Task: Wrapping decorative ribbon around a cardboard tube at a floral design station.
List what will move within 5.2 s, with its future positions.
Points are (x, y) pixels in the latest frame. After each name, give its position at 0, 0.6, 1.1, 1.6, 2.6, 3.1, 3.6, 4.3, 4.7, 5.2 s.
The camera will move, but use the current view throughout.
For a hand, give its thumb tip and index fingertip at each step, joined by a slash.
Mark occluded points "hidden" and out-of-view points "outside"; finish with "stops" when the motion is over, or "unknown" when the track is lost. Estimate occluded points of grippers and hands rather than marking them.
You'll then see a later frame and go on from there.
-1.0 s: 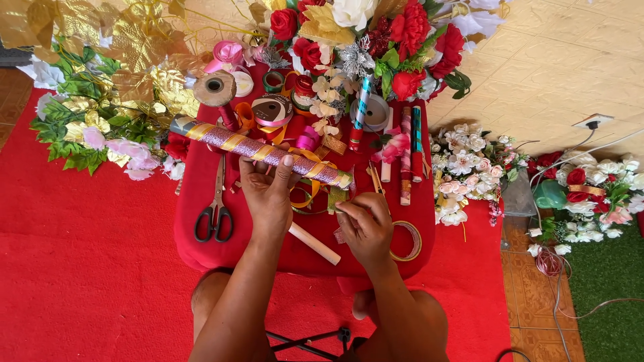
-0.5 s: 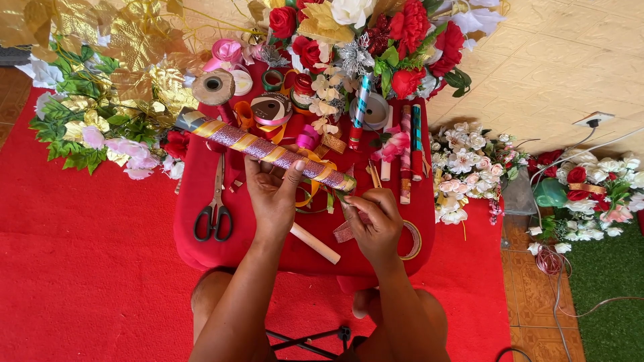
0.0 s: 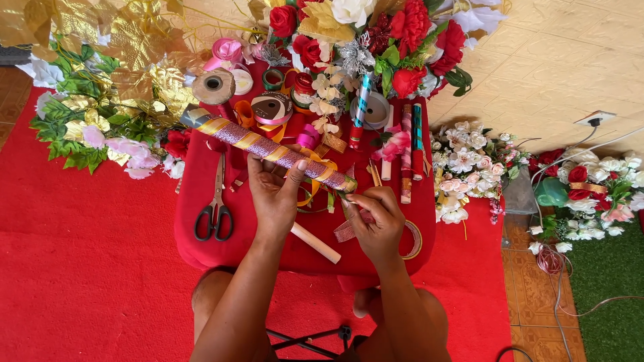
pink glitter tube with gold spiral ribbon: (270, 151) (274, 151) (273, 153) (273, 154) (273, 161) (277, 167) (285, 172) (281, 163) (292, 152) (327, 182)
left hand: (304, 162)/(276, 148) (312, 169)/(284, 145) (315, 171)/(290, 148) (314, 172)/(290, 149) (320, 179)/(298, 155) (322, 185)/(303, 161) (329, 194)/(313, 169) (316, 191)/(310, 165) (313, 174)/(312, 150) (345, 194)/(337, 179)
right hand: (347, 198)/(346, 195) (357, 196)/(360, 194) (358, 194)/(366, 195) (359, 196)/(367, 198) (361, 197)/(357, 182) (364, 193)/(359, 186) (362, 194)/(359, 188) (357, 199)/(350, 188) (368, 191)/(338, 198) (325, 228)/(337, 201)

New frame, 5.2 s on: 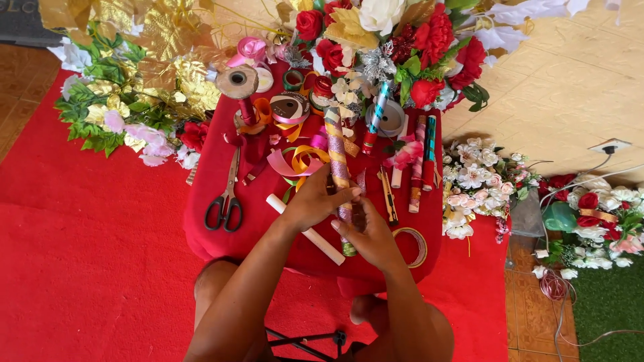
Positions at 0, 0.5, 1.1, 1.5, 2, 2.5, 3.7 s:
pink glitter tube with gold spiral ribbon: (340, 181) (333, 197) (224, 180) (225, 181) (252, 183) (300, 195) (357, 234)
short orange glitter ribbon piece: (351, 147) (351, 147) (351, 147) (342, 143) (360, 148) (389, 169) (385, 167)
left hand: (357, 194)/(349, 179) (317, 189)/(321, 168) (215, 156)/(223, 151) (214, 156)/(224, 151) (250, 156)/(258, 152) (303, 173)/(306, 167) (375, 214)/(380, 202)
right hand: (334, 226)/(347, 201) (313, 247)/(319, 219) (350, 188)/(352, 174) (349, 160)/(349, 148) (357, 154)/(362, 141) (394, 169)/(391, 169) (393, 185)/(393, 173)

